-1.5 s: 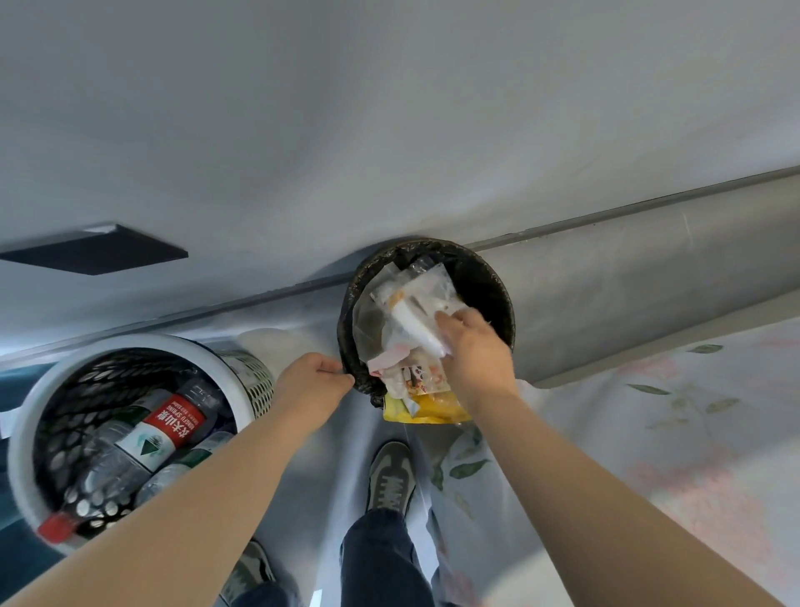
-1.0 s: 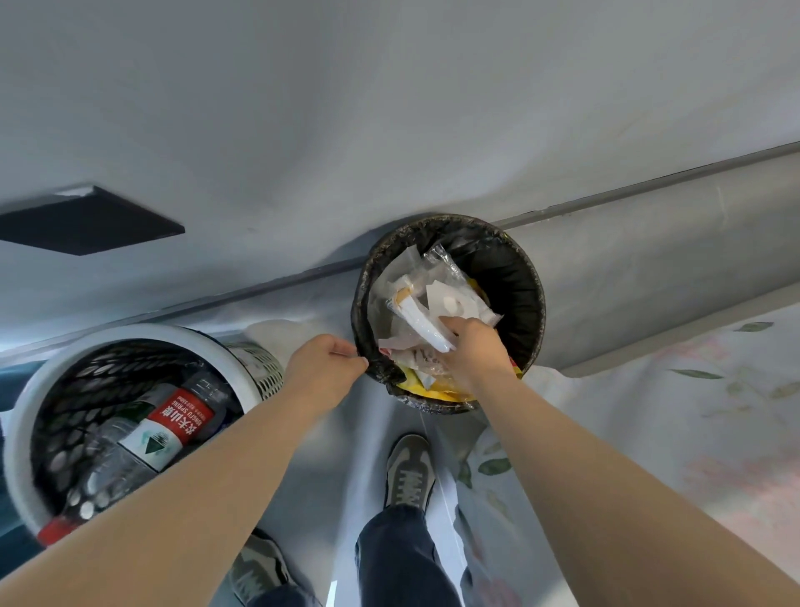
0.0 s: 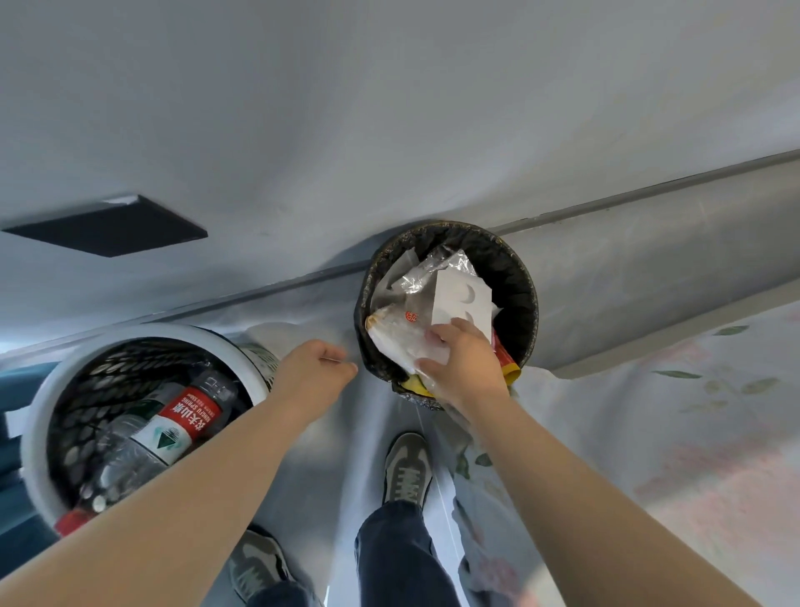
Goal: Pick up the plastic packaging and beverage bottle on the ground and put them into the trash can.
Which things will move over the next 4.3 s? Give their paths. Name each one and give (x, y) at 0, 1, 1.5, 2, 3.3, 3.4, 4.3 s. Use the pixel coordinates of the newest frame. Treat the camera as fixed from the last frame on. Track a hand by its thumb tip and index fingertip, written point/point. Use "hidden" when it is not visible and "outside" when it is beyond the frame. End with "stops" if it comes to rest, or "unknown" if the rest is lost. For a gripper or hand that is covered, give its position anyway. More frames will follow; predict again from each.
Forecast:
crumpled white and clear plastic packaging: (415, 335) (375, 485) (375, 485) hidden hidden hidden hidden

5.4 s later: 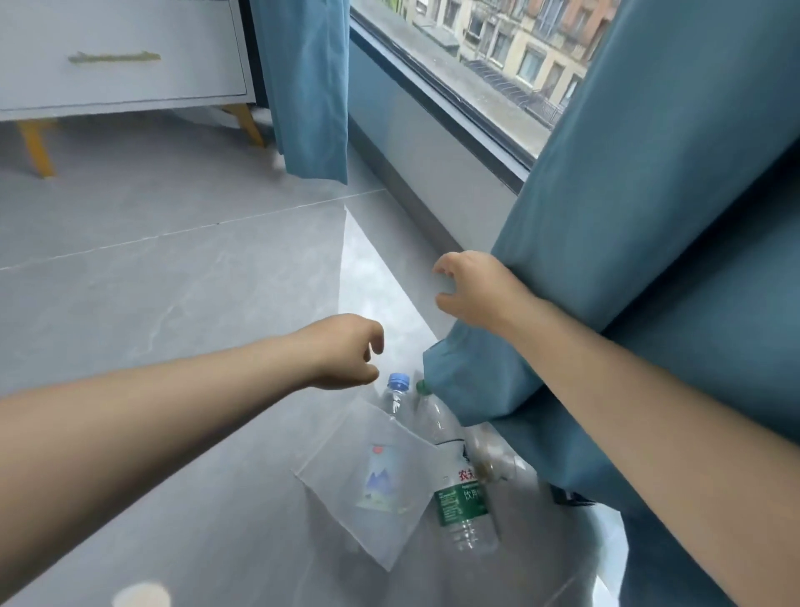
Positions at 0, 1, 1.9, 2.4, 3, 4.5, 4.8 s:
flat translucent plastic bag: (371, 479) (371, 479) (382, 496) (353, 461) (306, 459) (311, 445) (322, 434)
green-capped bottle with green label: (455, 476) (455, 476) (455, 476) (455, 476) (455, 476) (445, 454) (449, 437)
wide blue curtain: (662, 275) outside (757, 461) (719, 451) (689, 340) stops
left hand: (375, 364)/(380, 349) (436, 399)/(441, 385) (423, 483)/(393, 388) (361, 438)/(349, 393) (321, 421)/(320, 386) (313, 406)/(320, 402) (322, 403)/(329, 401)
right hand: (443, 291)/(437, 263) (645, 475)/(669, 473) (561, 416)/(571, 403) (514, 391)/(518, 373) (443, 429)/(451, 402) (418, 432)/(439, 417) (423, 414)/(441, 398)

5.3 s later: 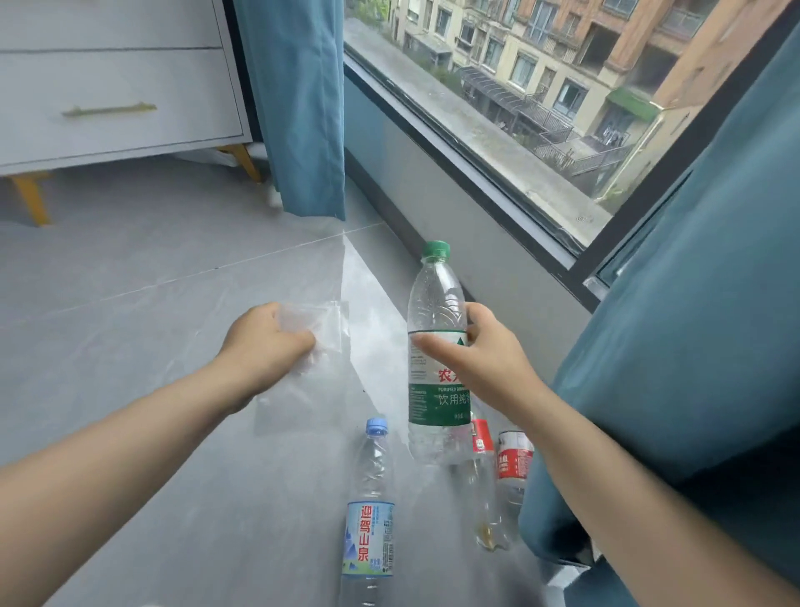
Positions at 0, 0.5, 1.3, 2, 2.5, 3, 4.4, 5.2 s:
flat translucent plastic bag: (304, 363) (189, 5) hidden hidden hidden hidden hidden hidden
green-capped bottle with green label: (439, 360) (479, 167) hidden hidden hidden hidden hidden hidden
left hand: (313, 342)/(311, 335) outside unknown
right hand: (417, 337)/(437, 313) outside unknown

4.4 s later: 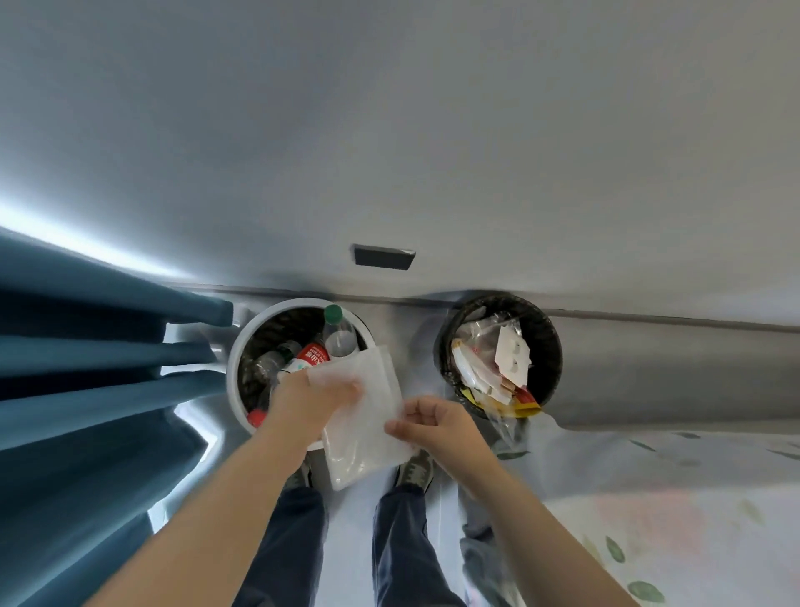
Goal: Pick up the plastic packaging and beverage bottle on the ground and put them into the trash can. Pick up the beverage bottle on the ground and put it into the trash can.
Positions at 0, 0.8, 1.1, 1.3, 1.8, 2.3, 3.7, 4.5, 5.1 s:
flat translucent plastic bag: (360, 415) (521, 410) (520, 420) hidden hidden hidden hidden hidden hidden
wide blue curtain: (88, 400) (88, 400) (88, 400) (88, 400) (88, 400) (88, 400) (88, 400) (58, 478) (107, 417)
left hand: (358, 386)/(348, 383) (442, 398)/(438, 387) (442, 403)/(436, 391) (428, 428)/(423, 413) outside/(256, 583) outside outside outside outside
right hand: (388, 428)/(389, 417) (542, 387)/(540, 374) (539, 405)/(533, 391) (524, 414)/(514, 403) (366, 508)/(360, 486) outside outside outside outside

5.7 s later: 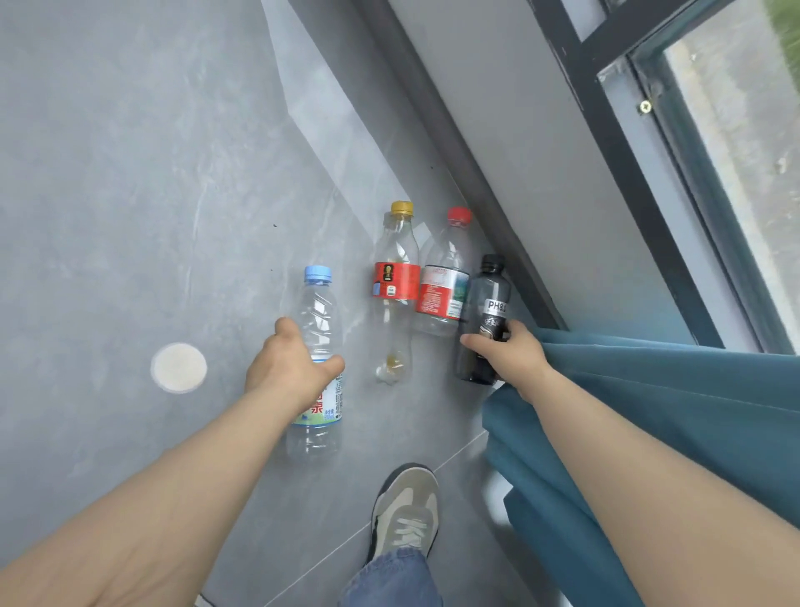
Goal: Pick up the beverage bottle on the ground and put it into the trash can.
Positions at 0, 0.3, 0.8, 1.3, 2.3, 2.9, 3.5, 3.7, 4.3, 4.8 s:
blue-capped bottle with blue label: (316, 365) (263, 360) outside hidden hidden hidden hidden hidden outside outside
black drink bottle: (484, 320) (415, 299) hidden hidden hidden hidden hidden outside outside outside
wide blue curtain: (662, 438) (699, 399) hidden hidden hidden hidden hidden hidden hidden hidden
left hand: (334, 354)/(293, 339) (283, 346)/(231, 326) unknown
right hand: (462, 336)/(486, 328) (407, 318)/(425, 304) outside/(167, 483) unknown

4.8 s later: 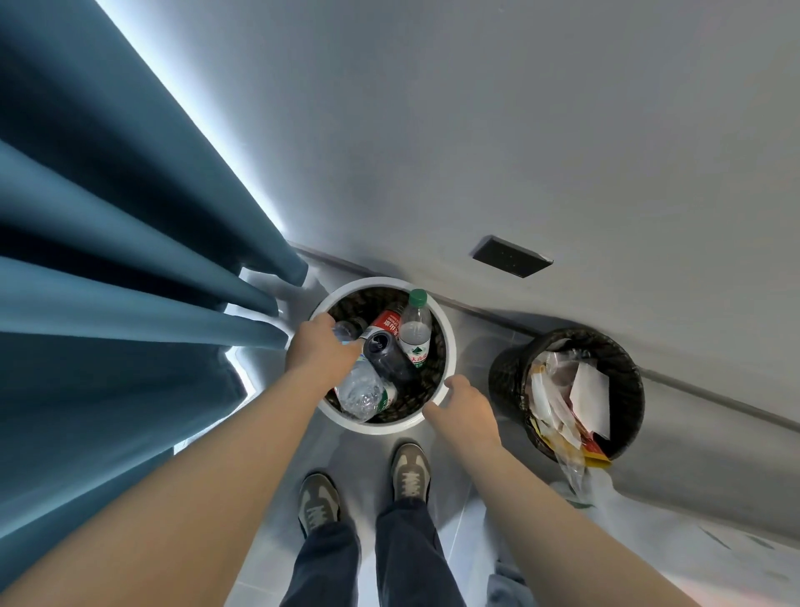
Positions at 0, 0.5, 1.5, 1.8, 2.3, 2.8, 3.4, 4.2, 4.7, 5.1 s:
blue-capped bottle with blue label: (354, 373) (327, 368) (353, 318) (340, 323) (340, 323) (340, 323) hidden hidden hidden hidden
left hand: (352, 340)/(332, 325) (352, 417)/(312, 393) (356, 338)/(339, 307) (339, 370)/(321, 337) (211, 502)/(175, 465) unknown
right hand: (431, 400)/(446, 376) (410, 403)/(423, 378) (416, 380)/(425, 362) (413, 390)/(420, 365) (391, 489)/(366, 413) unknown

